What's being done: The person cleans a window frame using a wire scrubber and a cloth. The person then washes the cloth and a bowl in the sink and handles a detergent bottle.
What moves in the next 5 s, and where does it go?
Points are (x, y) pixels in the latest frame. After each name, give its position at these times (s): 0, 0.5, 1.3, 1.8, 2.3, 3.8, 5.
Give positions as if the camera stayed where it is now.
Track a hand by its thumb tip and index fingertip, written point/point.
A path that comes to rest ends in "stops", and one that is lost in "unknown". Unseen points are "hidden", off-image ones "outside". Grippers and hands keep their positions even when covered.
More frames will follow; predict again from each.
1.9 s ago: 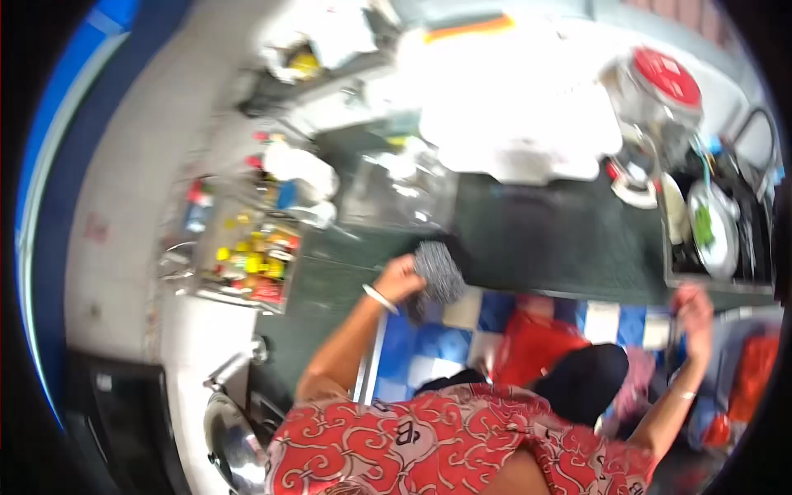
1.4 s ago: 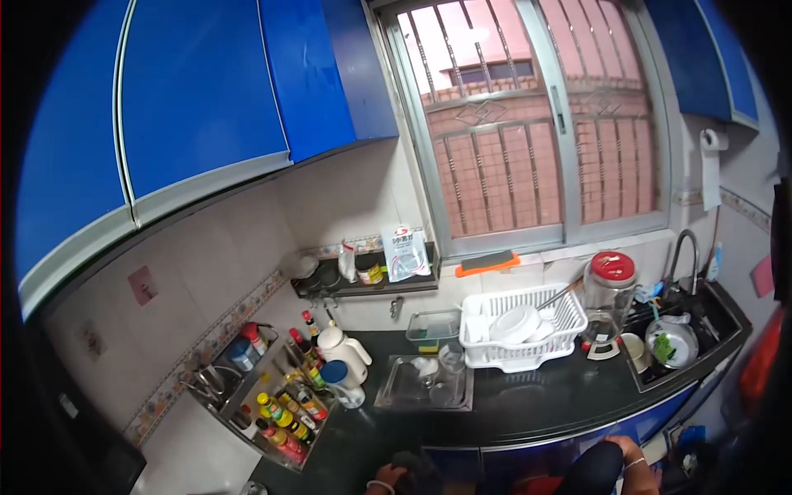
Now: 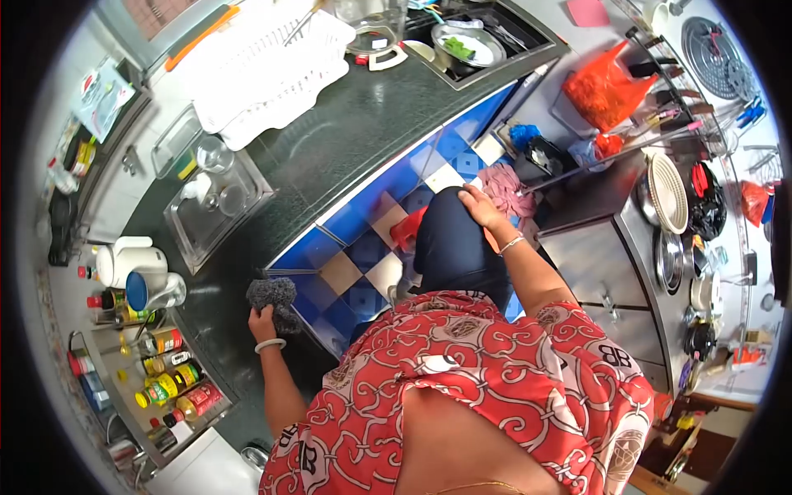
steel wire scrubber: (273, 298) (245, 305) (243, 311) stops
left hand: (267, 305)/(265, 299) (240, 312)/(235, 310) (260, 213)/(247, 206) (393, 108)/(387, 102) (425, 45)/(423, 46) (442, 55)/(446, 58) (453, 46)/(443, 53)
right hand: (461, 194)/(466, 184) (487, 261)/(486, 265) (495, 111)/(494, 96) (467, 59)/(461, 54) (472, 42)/(469, 32) (467, 36)/(462, 35) (469, 44)/(463, 41)

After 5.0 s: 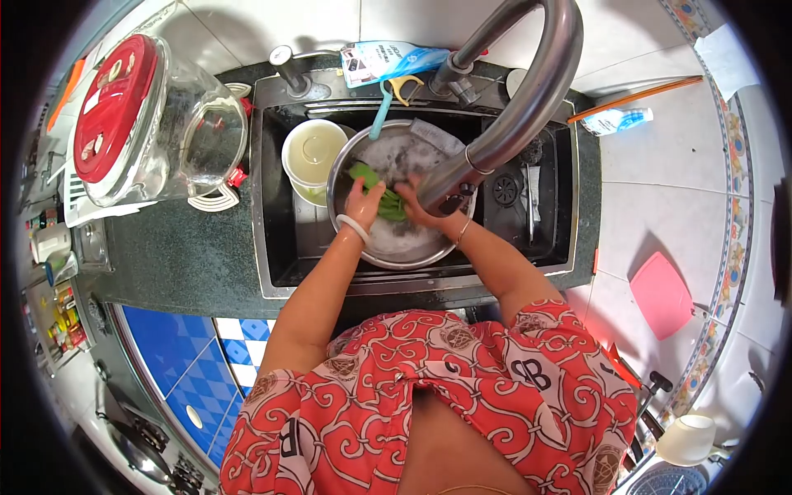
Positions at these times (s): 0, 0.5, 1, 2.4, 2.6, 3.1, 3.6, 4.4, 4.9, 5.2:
green and dark gray cloth: (379, 193) (385, 207) (401, 214) hidden hidden (408, 211) (504, 186) (519, 244) (533, 250) (534, 243)
large stainless steel bowl: (402, 194) (402, 194) (402, 194) (402, 194) (402, 194) (402, 194) (402, 194) (432, 200) (463, 210) (469, 215)
left hand: (378, 185)/(366, 177) (382, 185)/(390, 185) (390, 189)/(400, 187) (461, 225)/(458, 202) (453, 238)/(451, 238) (423, 251)/(428, 246) (345, 236)/(338, 222) (377, 247)/(380, 236) (408, 248)/(408, 250) (413, 255)/(413, 256)
right hand: (407, 198)/(406, 184) (388, 217)/(380, 200) (413, 208)/(405, 194) (440, 191)/(424, 185) (426, 184)/(427, 198) (402, 207)/(404, 213) (514, 150)/(504, 144) (519, 196)/(502, 195) (533, 193)/(514, 186) (536, 182)/(510, 176)

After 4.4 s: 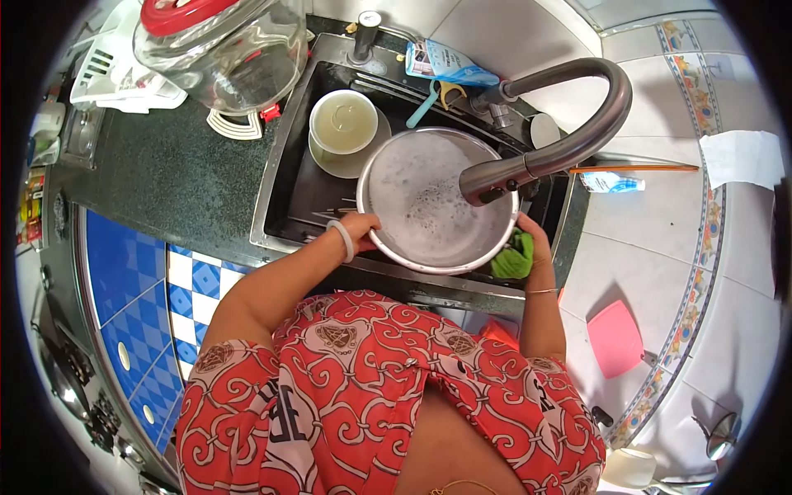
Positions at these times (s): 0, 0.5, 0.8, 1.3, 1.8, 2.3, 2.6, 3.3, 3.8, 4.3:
green and dark gray cloth: (514, 256) (526, 261) (530, 253) (565, 259) (552, 334) (543, 321) (561, 291) (430, 222) (446, 204) (440, 246)
large stainless steel bowl: (437, 200) (466, 216) (473, 221) (506, 242) (526, 241) (529, 233) stops
left hand: (379, 225)/(382, 217) (405, 236)/(403, 238) (409, 244)/(407, 245) (445, 269)/(442, 272) (478, 232)/(474, 208) (496, 216)/(495, 189) (471, 221)/(464, 193) (398, 216)/(398, 208) (401, 189)/(405, 181) (392, 235)/(397, 232)
right hand: (520, 217)/(506, 212) (541, 215)/(525, 205) (550, 204)/(528, 195) (582, 200)/(556, 192) (573, 311)/(562, 297) (554, 303)/(546, 299) (579, 284)/(565, 273) (424, 218)/(426, 208) (459, 210)/(456, 199) (457, 185)/(461, 174)

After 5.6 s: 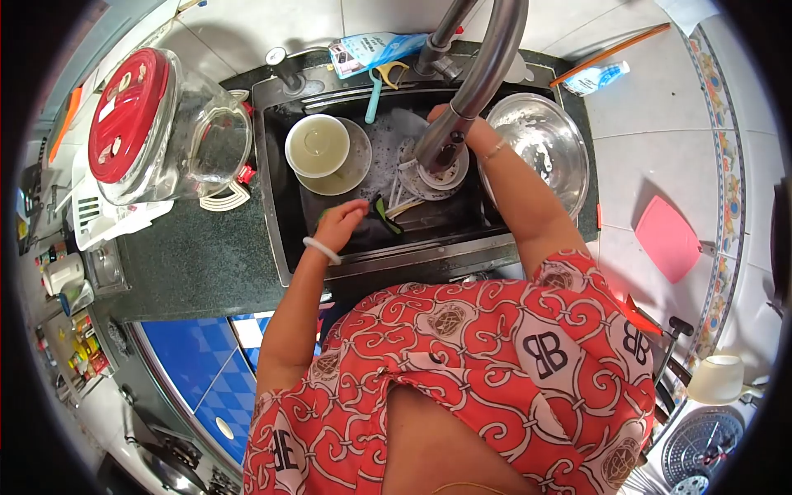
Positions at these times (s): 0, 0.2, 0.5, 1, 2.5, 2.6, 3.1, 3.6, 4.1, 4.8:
silver-gray dishcloth: (406, 123) (391, 168) (382, 193) (401, 182) (406, 202) (414, 215) (458, 236) (448, 246) (453, 248) (438, 237)
left hand: (359, 212)/(363, 202) (368, 182)/(379, 184) (373, 172)/(380, 166) (409, 220)/(411, 193) (356, 226)/(365, 217) (357, 229)/(365, 220) (391, 234)/(395, 223) (361, 231)/(362, 216) (337, 244)/(341, 234) (336, 254)/(341, 242)
right hand: (427, 130)/(426, 125) (412, 172)/(407, 166) (410, 185)/(405, 181) (409, 179)/(384, 188) (447, 280)/(439, 266) (458, 305)/(450, 287) (516, 336)/(503, 318) (500, 311)/(487, 297) (502, 278)/(488, 258) (474, 261)/(452, 241)

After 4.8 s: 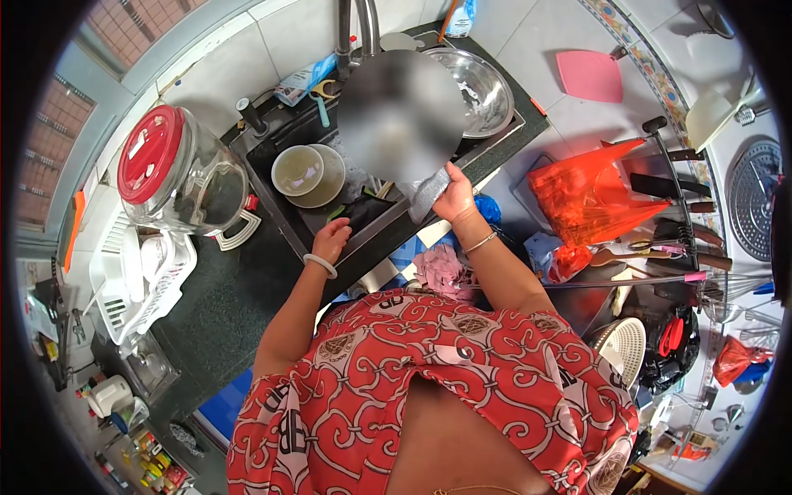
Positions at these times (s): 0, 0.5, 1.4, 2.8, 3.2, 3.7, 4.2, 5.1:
large stainless steel bowl: (470, 94) (470, 94) (470, 94) (457, 95) (445, 109) (371, 162) stops
silver-gray dishcloth: (426, 194) (402, 183) (377, 145) (459, 160) (472, 174) (443, 191) (407, 57) hidden
left hand: (347, 228)/(348, 221) (330, 230)/(332, 222) (334, 175)/(329, 165) (322, 190)/(320, 188) (323, 200)/(320, 199) (344, 200)/(335, 195) stops
right hand: (448, 161)/(423, 156) (423, 154)/(400, 151) (400, 113)/(373, 118) (469, 126)/(458, 132) (477, 143)/(469, 145) (423, 164)/(423, 168) (403, 56)/(402, 52) (377, 50)/(369, 45)

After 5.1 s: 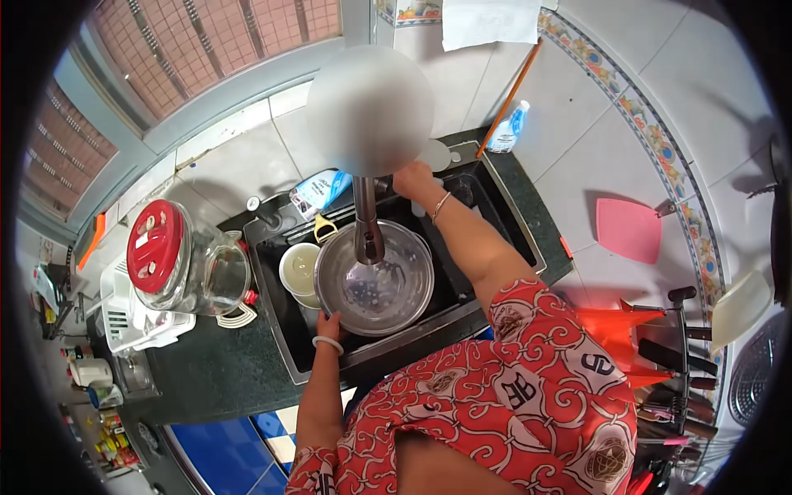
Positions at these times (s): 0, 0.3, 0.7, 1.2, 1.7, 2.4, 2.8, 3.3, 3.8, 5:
green and dark gray cloth: (352, 328) (352, 328) (352, 328) (352, 328) (352, 328) (350, 337) (327, 333) (351, 271) (364, 277) (366, 277)
silver-gray dishcloth: hidden hidden (408, 223) (368, 282) (349, 272) (378, 282) (379, 276) hidden hidden hidden
left hand: (338, 312)/(331, 302) (327, 317)/(319, 307) (310, 317)/(306, 309) (359, 278)/(374, 273) (336, 274)/(358, 266) (335, 333)/(331, 332) (309, 335)/(318, 332) (321, 266)/(338, 243) (359, 267)/(379, 264) (359, 272)/(376, 267)
right hand: (399, 172)/(392, 162) (398, 172)/(398, 170) (395, 200)/(392, 189) (359, 283)/(363, 286) (355, 280)/(355, 272) (389, 262)/(383, 256) (387, 276)/(385, 271) (381, 269)/(355, 271) (357, 283)/(365, 272) (348, 304)/(348, 293)

